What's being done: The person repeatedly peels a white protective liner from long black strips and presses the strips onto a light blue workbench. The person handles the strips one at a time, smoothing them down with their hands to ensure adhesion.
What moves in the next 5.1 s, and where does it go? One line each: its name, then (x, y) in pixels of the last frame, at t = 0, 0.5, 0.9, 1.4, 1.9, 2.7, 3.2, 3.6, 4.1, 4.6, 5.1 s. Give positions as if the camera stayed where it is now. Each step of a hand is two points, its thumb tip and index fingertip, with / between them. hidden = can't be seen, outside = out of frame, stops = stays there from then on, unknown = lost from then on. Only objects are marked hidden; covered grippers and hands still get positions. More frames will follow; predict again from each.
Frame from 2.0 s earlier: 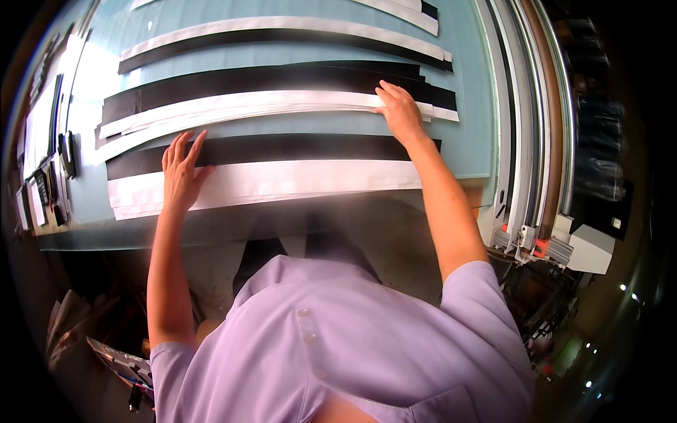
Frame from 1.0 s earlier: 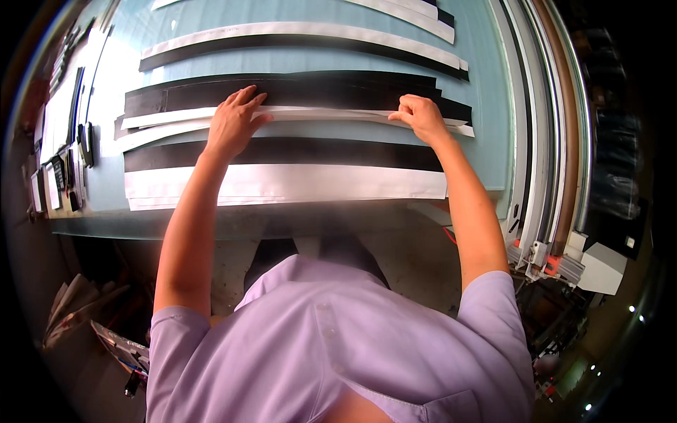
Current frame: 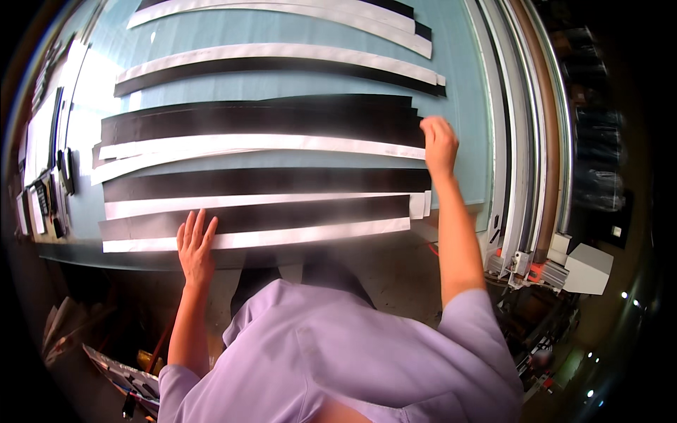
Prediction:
black strip with white edge: (259, 222) (260, 206) stops
white strip with black band: (280, 57) (285, 56) (233, 191) (292, 230) (296, 233) (297, 233) (297, 233) (286, 245) (247, 241) (243, 241) (248, 238)
left hand: (202, 240)/(214, 217) (231, 245)/(207, 213) (328, 245)/(333, 219) (374, 227)/(364, 228) (370, 222)/(363, 225) (371, 220)/(362, 222) (366, 226)/(354, 223) (181, 244)/(176, 243) (195, 232)/(187, 232) (198, 228)/(190, 232) (200, 228)/(191, 230)
right hand: (423, 126)/(424, 127) (438, 83)/(438, 83) (374, 245)/(374, 240) (402, 214)/(399, 210) (399, 215)/(397, 211) (400, 214)/(399, 208) (398, 216)/(406, 214) (404, 217)/(412, 216) (415, 215)/(422, 215) (417, 215)/(424, 216) (325, 202)/(328, 190)

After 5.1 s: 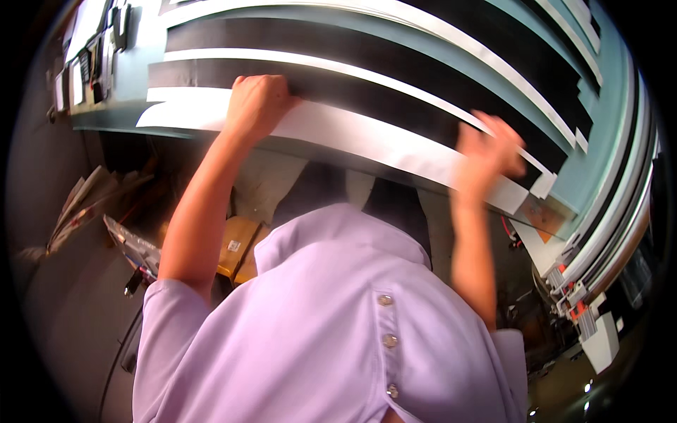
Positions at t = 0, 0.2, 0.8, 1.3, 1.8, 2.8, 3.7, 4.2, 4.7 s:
white strip with black band: (347, 131) (359, 132) (362, 141) (359, 134) (326, 121) (308, 118) (315, 112) stops
left hand: (293, 100)/(278, 100) (287, 95)/(278, 93) (286, 98)/(269, 100) (304, 99)/(287, 102) (274, 99)/(258, 97) (181, 86)/(173, 93) (302, 55)/(264, 19) (186, 48)/(157, 40) (197, 57)/(174, 40)
right hand: (466, 128)/(480, 116) (283, 72)/(289, 38) (491, 123)/(526, 110) (541, 150)/(569, 147) (349, 76)/(363, 35) (350, 76)/(375, 41) (358, 77)/(371, 41) (361, 80)/(376, 44) (354, 75)/(368, 42)

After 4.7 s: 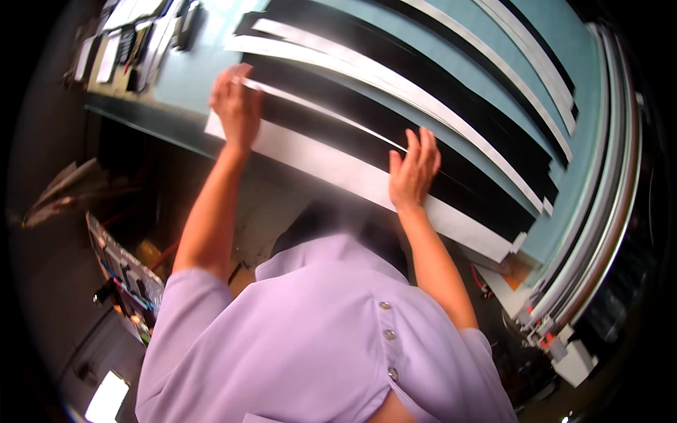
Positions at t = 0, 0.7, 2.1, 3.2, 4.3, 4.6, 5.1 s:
black strip with white edge: hidden (412, 87) (381, 173) (393, 164) stops
white strip with black band: hidden (469, 46) (473, 63) (436, 207) stops
left hand: (263, 94)/(249, 69) (369, 119)/(372, 96) (353, 176)/(348, 155) (479, 234)/(472, 232) (479, 229)/(472, 227) stops
right hand: (393, 152)/(412, 130) (471, 152)/(478, 149) (555, 155)/(555, 155) (501, 236)/(503, 231) stops

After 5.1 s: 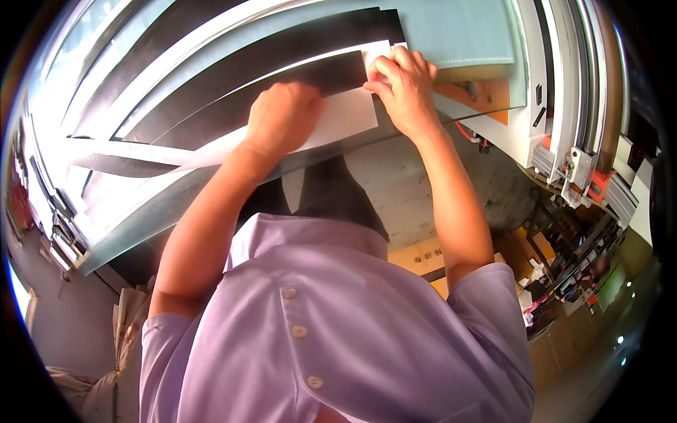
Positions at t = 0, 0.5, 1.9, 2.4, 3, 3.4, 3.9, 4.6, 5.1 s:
white strip with black band: (220, 150) (228, 158) (212, 157) (214, 156) (205, 166) (210, 168) (196, 173) (147, 206) (147, 205)
left hand: (322, 107)/(306, 108) (151, 190)/(144, 197) (152, 170)/(149, 170) (154, 167)/(151, 171) (163, 172)/(161, 177) (164, 176)/(161, 181) (168, 170)/(163, 176) (109, 226)/(106, 228) (110, 218)/(111, 220)
right hand: (367, 83)/(375, 78) (379, 85)/(389, 82) (402, 81)/(410, 77) (401, 81)/(410, 78) (149, 157)/(134, 128) (279, 66)/(300, 19) (239, 80)/(242, 38) (152, 151)/(151, 109) (157, 144)/(154, 104)

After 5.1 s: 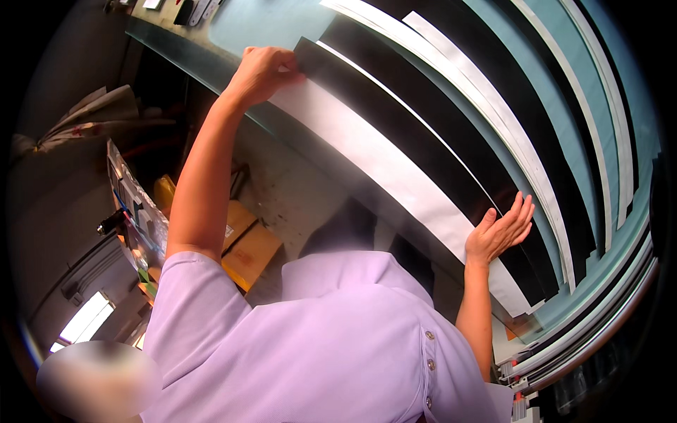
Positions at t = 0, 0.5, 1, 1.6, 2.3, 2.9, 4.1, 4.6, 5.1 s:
black strip with white edge: (413, 143) (413, 143) (413, 143) (413, 143) (413, 143) (413, 143) (479, 150) (447, 159) (446, 158)
white strip with black band: (389, 171) (392, 178) (414, 193) (414, 193) (414, 193) (414, 193) (441, 205) (424, 221) (408, 236)
stack of joined black-and-white strips: (434, 116) (434, 116) (434, 116) (434, 116) (434, 116) (434, 116) (491, 140) (435, 171) (436, 169)
left hand: (299, 76)/(290, 75) (285, 72)/(275, 53) (370, 75)/(337, 38) (320, 40)/(308, 16) (384, 73)/(361, 28) (303, 21)/outside (441, 131)/(451, 112) (402, 170)/(423, 130) (356, 197)/(404, 178)
right hand: (494, 206)/(522, 191) (492, 205)/(520, 190) (492, 204)/(520, 190) (498, 214)/(515, 199) (533, 263)/(552, 265) (544, 290)/(556, 294) (521, 247)/(538, 242) (473, 250)/(516, 229) (438, 253)/(483, 221)

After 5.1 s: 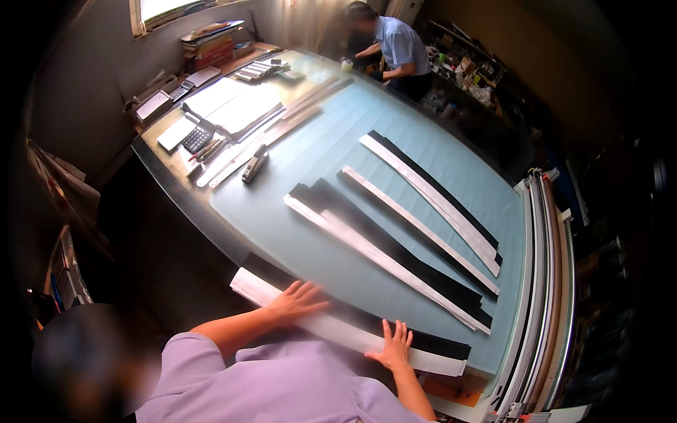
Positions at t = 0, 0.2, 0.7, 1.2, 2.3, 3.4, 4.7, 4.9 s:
stack of joined black-and-white strips: (344, 325) (347, 326) (346, 306) (312, 276) (333, 277) (332, 273) (350, 276) (350, 279)
left hand: (296, 324)/(327, 301) (295, 315)/(321, 302) (307, 291)/(309, 291) (266, 238)/(274, 224) (297, 271)/(295, 270) (287, 256)/(287, 256) (260, 219)/(258, 217) (261, 219)/(259, 217)
right hand: (364, 357)/(386, 321) (373, 354)/(380, 326) (390, 333)/(386, 330) (398, 328)/(395, 323) (316, 281)/(314, 284) (369, 325)/(371, 319) (423, 337)/(426, 337) (408, 335)/(412, 332)

